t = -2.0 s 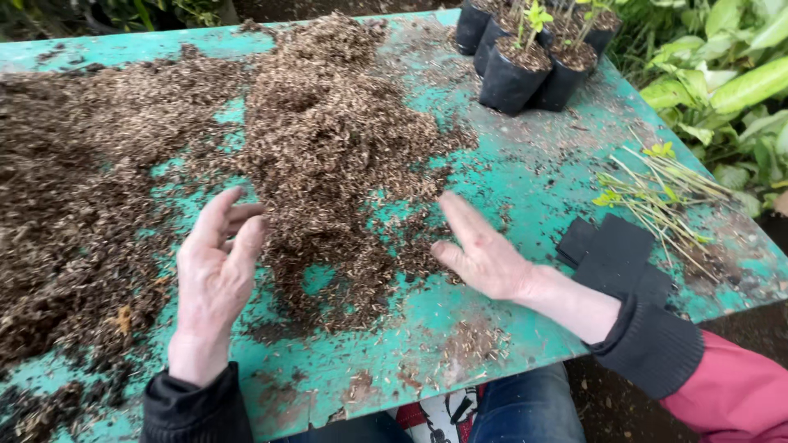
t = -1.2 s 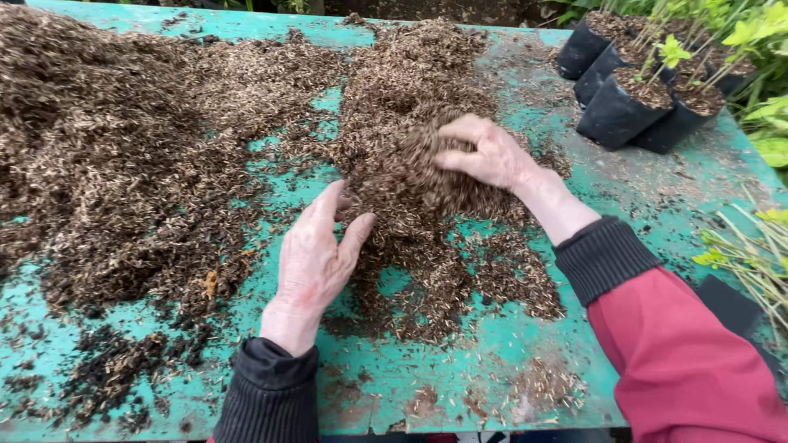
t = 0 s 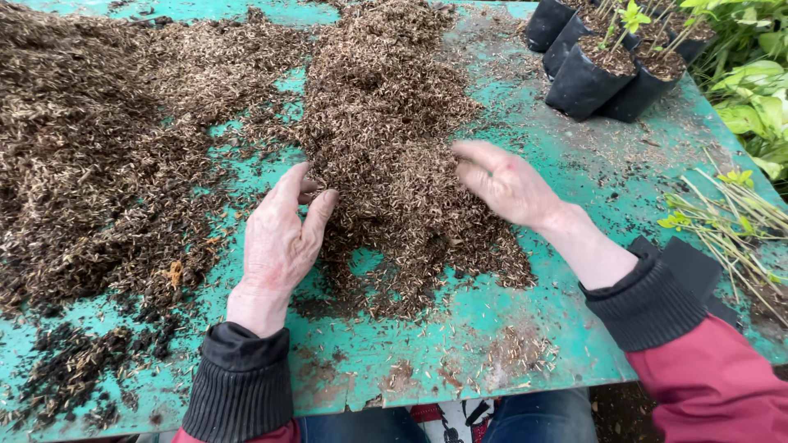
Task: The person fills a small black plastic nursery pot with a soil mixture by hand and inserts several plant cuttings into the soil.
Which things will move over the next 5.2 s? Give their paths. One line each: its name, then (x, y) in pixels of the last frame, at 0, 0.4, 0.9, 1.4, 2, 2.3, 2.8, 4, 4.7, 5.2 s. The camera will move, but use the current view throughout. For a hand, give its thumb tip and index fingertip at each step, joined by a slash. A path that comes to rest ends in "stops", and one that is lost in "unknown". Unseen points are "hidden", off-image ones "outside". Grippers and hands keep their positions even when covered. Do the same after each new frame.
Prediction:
black plastic nursery bag: (687, 271) (687, 271) (687, 271) (687, 271) (687, 271) (687, 271) (687, 271) (695, 281) (674, 221) (479, 206)
black plastic nursery bag: hidden hidden hidden hidden hidden hidden hidden hidden (721, 232) (536, 190)
mound of soil and husk mixture: (394, 166) (400, 168) (402, 171) (388, 182) (393, 170) (410, 139) stops
left hand: (334, 193)/(308, 166) (326, 186)/(307, 164) (240, 169)/(261, 151) (185, 192)/(205, 134) (310, 180)/(308, 167) (305, 180)/(300, 166) (304, 187)/(285, 158) (473, 206)/(469, 165) (483, 215)/(481, 178) (476, 215)/(470, 165)
right hand: (461, 158)/(446, 148) (467, 300)/(441, 276) (403, 328)/(383, 258) (300, 328)/(288, 257) (497, 260)/(488, 219) (515, 284)/(502, 286) (542, 264)/(526, 258) (657, 324)/(666, 308) (732, 234)/(726, 235) (499, 212)/(491, 209)

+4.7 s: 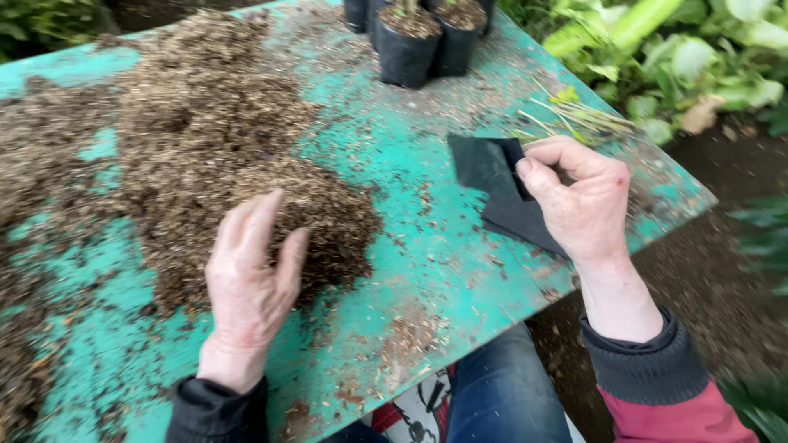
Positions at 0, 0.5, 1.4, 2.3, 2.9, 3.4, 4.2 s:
black plastic nursery bag: (488, 165) (308, 217) (271, 205) (303, 215) (295, 214) (300, 207) (304, 212)
black plastic nursery bag: (499, 170) (324, 194) (506, 218) (493, 219) stops
left hand: (299, 229)/(278, 193) (292, 231)/(268, 182) (216, 219)/(221, 184) (246, 219)/(220, 182) (287, 234)/(245, 189) (279, 233)/(222, 179) (267, 230)/(246, 184)
right hand: (525, 163)/(522, 166) (313, 220)/(306, 219) (533, 251)/(527, 257) (340, 197)/(334, 195) (322, 232)/(318, 231) (323, 224)/(319, 225) (326, 202)/(335, 216)

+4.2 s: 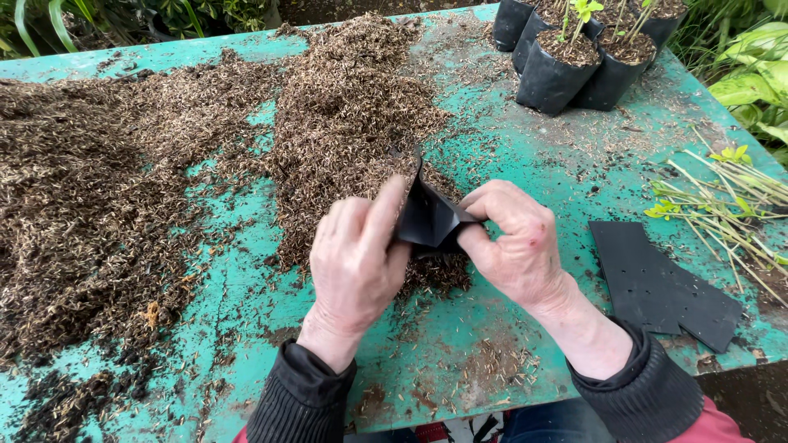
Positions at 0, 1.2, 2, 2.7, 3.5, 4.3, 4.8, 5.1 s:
black plastic nursery bag: (427, 214) (406, 201) (431, 198) (435, 193) (444, 200) (442, 231) (439, 228) (429, 238)
left hand: (398, 223)/(398, 179) (413, 238)/(420, 228) (426, 254)/(441, 238) (425, 258)/(448, 230) (448, 262)/(468, 231) (368, 209)/(372, 200) (360, 207)/(373, 196) (357, 202)/(358, 175)
right hand: (458, 211)/(464, 226) (442, 241)/(413, 228) (442, 231)/(422, 212) (452, 209)/(436, 187) (455, 197)/(423, 162) (433, 171)/(389, 136) (450, 215)/(420, 164) (431, 229)/(412, 172)

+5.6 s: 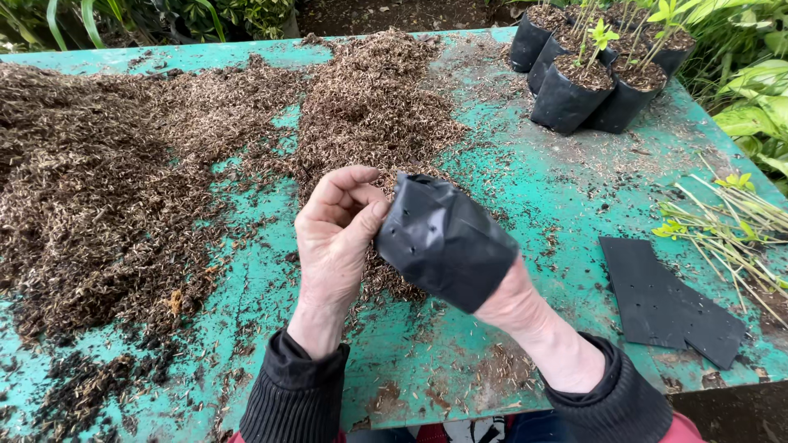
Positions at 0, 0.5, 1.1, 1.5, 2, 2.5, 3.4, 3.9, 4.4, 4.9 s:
black plastic nursery bag: (445, 241) (467, 240) (470, 253) (430, 206) (416, 266) (410, 281) (387, 272) (385, 278) (385, 281) (385, 291)
left hand: (388, 199)/(375, 170) (406, 214)/(388, 170) (415, 228)/(402, 180) (364, 192)/(347, 169) (332, 199)/(355, 188) (355, 274)/(378, 278) (354, 265)/(374, 268) (361, 260)/(373, 262) (365, 254)/(374, 258) (366, 251)/(375, 256)
right hand: (441, 256)/(438, 195) (433, 241)/(426, 198) (443, 246)/(418, 207) (492, 244)/(462, 193) (462, 273)/(437, 291) (447, 272)/(428, 292) (406, 247)/(394, 200) (424, 200)/(415, 176) (395, 140)/(395, 133) (432, 151)/(426, 139)

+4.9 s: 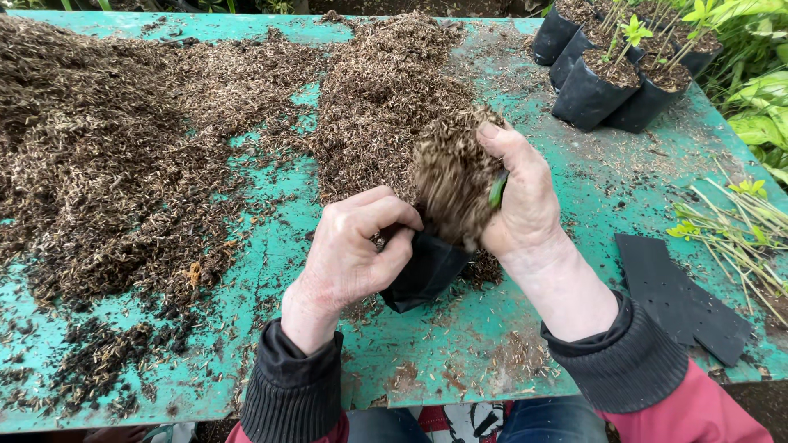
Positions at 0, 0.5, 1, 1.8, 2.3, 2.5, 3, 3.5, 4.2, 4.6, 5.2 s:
black plastic nursery bag: (425, 268) (423, 265) (419, 267) (407, 268) (407, 271) (408, 274) (406, 277) (402, 283) (400, 284) (396, 284) (387, 282)
left hand: (407, 228)/(417, 233) (398, 235)/(410, 240) (403, 232)/(392, 241) (372, 241)/(403, 215) (384, 241)/(406, 204) (385, 233)/(401, 209) (384, 230)/(393, 219) (387, 220)/(396, 213) (372, 241)/(396, 248) (368, 234)/(393, 218) (371, 237)/(394, 204)
right hand: (479, 133)/(471, 121) (488, 130)/(442, 158) (487, 153)/(479, 135) (409, 220)/(406, 185) (418, 206)/(414, 186) (435, 174)/(437, 157) (452, 132)/(432, 126) (429, 140)/(421, 140) (436, 240)/(412, 220) (441, 295)/(389, 267) (417, 334)/(387, 291)

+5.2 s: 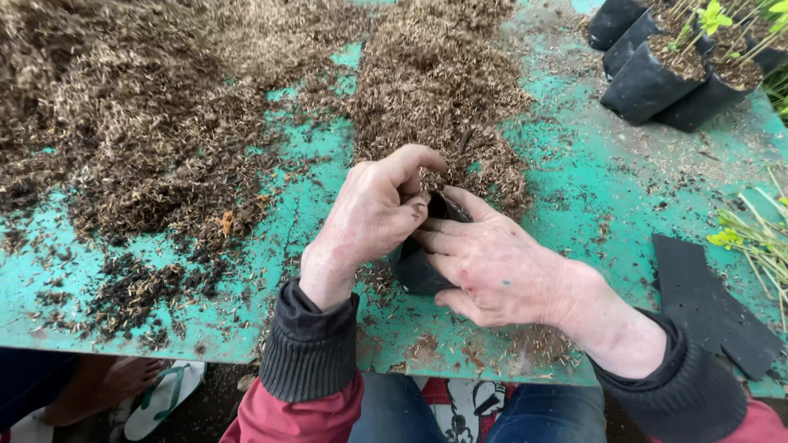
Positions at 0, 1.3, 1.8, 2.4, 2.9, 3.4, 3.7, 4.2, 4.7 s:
left hand: (413, 205)/(441, 173) (422, 202)/(439, 201) (435, 197)/(436, 193) (429, 189)/(432, 194) (420, 198)/(419, 198) (404, 186)/(407, 190) (392, 215)/(418, 205) (419, 201)/(437, 189) (422, 201)/(446, 174)
right hand: (446, 307)/(421, 261) (460, 273)/(466, 268) (438, 284)/(431, 237) (446, 306)/(411, 239) (477, 268)/(454, 251) (441, 271)/(429, 260) (484, 223)/(475, 241) (471, 270)/(462, 278) (442, 313)/(414, 256)

